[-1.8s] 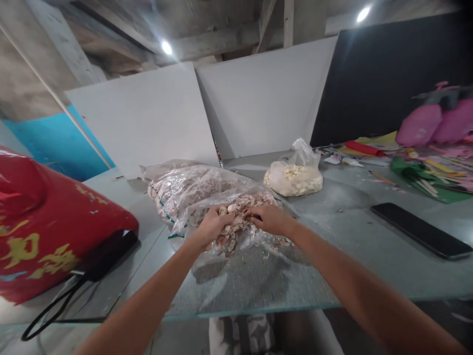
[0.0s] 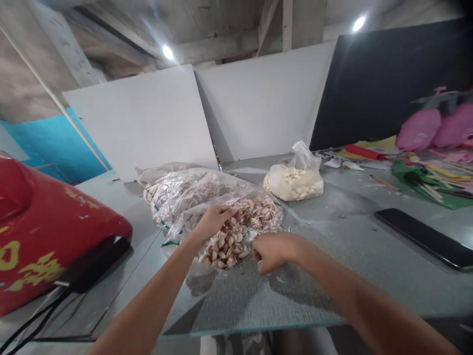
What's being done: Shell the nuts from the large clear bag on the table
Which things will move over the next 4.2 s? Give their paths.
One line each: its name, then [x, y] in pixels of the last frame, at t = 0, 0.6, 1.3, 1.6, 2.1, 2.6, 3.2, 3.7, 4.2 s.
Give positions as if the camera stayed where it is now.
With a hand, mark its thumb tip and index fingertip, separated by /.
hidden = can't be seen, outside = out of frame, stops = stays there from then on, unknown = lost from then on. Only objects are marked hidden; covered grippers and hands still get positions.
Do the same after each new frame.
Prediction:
left hand: [239, 208]/[240, 219] [256, 211]/[250, 215] [253, 211]/[249, 214] [253, 213]/[251, 216] [252, 211]/[250, 219] [252, 209]/[247, 215] [255, 209]/[256, 209] [237, 192]/[265, 193] [274, 220]/[274, 200]
right hand: [264, 270]/[263, 267] [246, 230]/[249, 231] [262, 203]/[257, 203] [262, 202]/[257, 202] [262, 201]/[258, 201] [261, 203]/[257, 201] [262, 200]/[257, 199] [268, 190]/[258, 187] [270, 190]/[264, 204]

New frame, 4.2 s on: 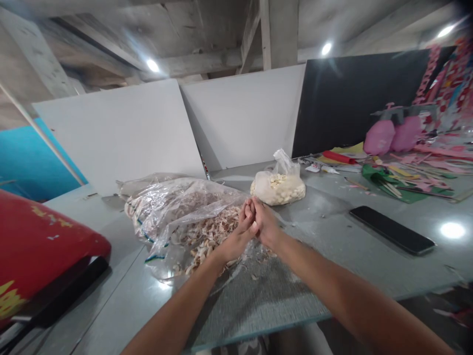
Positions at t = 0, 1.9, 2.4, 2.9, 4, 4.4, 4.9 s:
left hand: [258, 224]/[259, 205] [248, 217]/[247, 211] [230, 215]/[234, 211] [228, 206]/[233, 211] [230, 211]/[232, 220] [236, 215]/[238, 212] [236, 213]/[237, 206]

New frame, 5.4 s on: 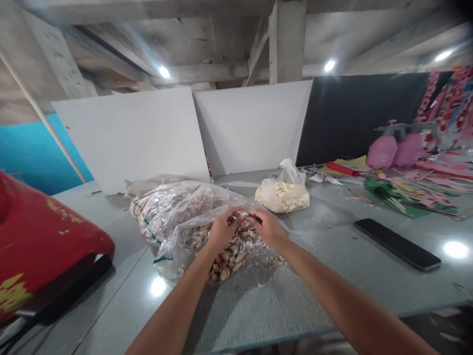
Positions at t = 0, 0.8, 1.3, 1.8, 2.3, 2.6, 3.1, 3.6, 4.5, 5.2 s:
left hand: [244, 216]/[244, 210] [246, 222]/[249, 215] [242, 217]/[243, 210] [245, 217]/[245, 212] [244, 221]/[243, 217] [248, 224]/[245, 221] [245, 222]/[245, 219] [245, 223]/[246, 218] [246, 221]/[248, 215] [248, 217]/[245, 212]

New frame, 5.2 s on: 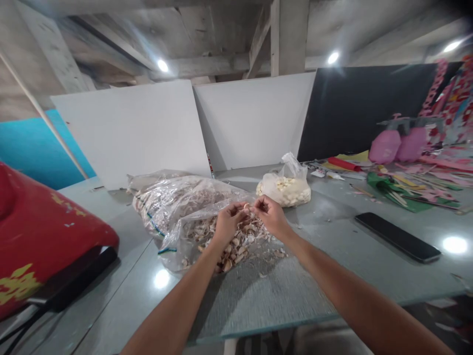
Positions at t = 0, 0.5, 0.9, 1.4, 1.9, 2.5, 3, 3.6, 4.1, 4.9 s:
garlic clove: [246, 207] [243, 205] [232, 202] [246, 206] [248, 208] [249, 208] [248, 210] [242, 203] [248, 209] [248, 208]
left hand: [250, 210]/[247, 206] [246, 206]/[245, 204] [235, 202]/[235, 200] [250, 209]/[248, 202] [252, 214]/[249, 206] [252, 213]/[250, 205] [252, 215]/[249, 207] [244, 206]/[241, 200] [251, 212]/[247, 205] [250, 211]/[250, 205]
right hand: [252, 208]/[256, 209] [252, 210]/[253, 211] [252, 210]/[250, 212] [252, 209]/[247, 210] [253, 210]/[247, 209] [254, 209]/[249, 209] [254, 211]/[249, 213] [255, 211]/[256, 214] [251, 207]/[252, 219] [253, 207]/[259, 219]

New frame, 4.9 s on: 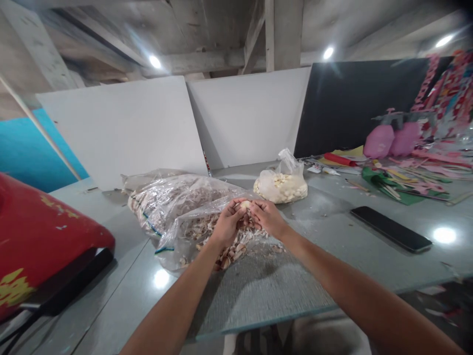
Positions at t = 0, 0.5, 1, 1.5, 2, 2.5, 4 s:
left hand: [247, 208]/[247, 202] [245, 207]/[245, 205] [246, 209]/[248, 208] [248, 208]/[247, 202] [247, 213]/[247, 210] [248, 215]/[248, 211] [247, 208]/[244, 204]
right hand: [249, 204]/[256, 215] [247, 206]/[256, 217] [260, 193]/[266, 207] [254, 202]/[253, 208] [250, 209]/[244, 207] [250, 211]/[244, 209] [251, 205]/[245, 202]

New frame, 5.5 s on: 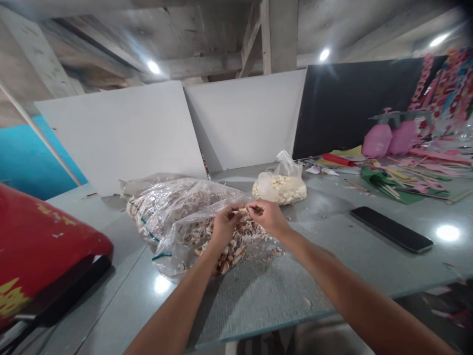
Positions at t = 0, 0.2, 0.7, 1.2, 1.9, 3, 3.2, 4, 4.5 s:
left hand: [245, 212]/[243, 208] [246, 212]/[244, 209] [244, 211]/[244, 206] [245, 211]/[245, 203] [240, 207]/[242, 200] [237, 205]/[240, 204] [237, 206]/[239, 203] [244, 210]/[245, 205] [245, 211]/[245, 205]
right hand: [249, 210]/[244, 209] [250, 212]/[246, 209] [251, 211]/[247, 208] [248, 212]/[245, 211] [257, 206]/[253, 203] [256, 204]/[253, 203] [256, 201]/[253, 205] [251, 209]/[247, 209] [248, 211]/[248, 209]

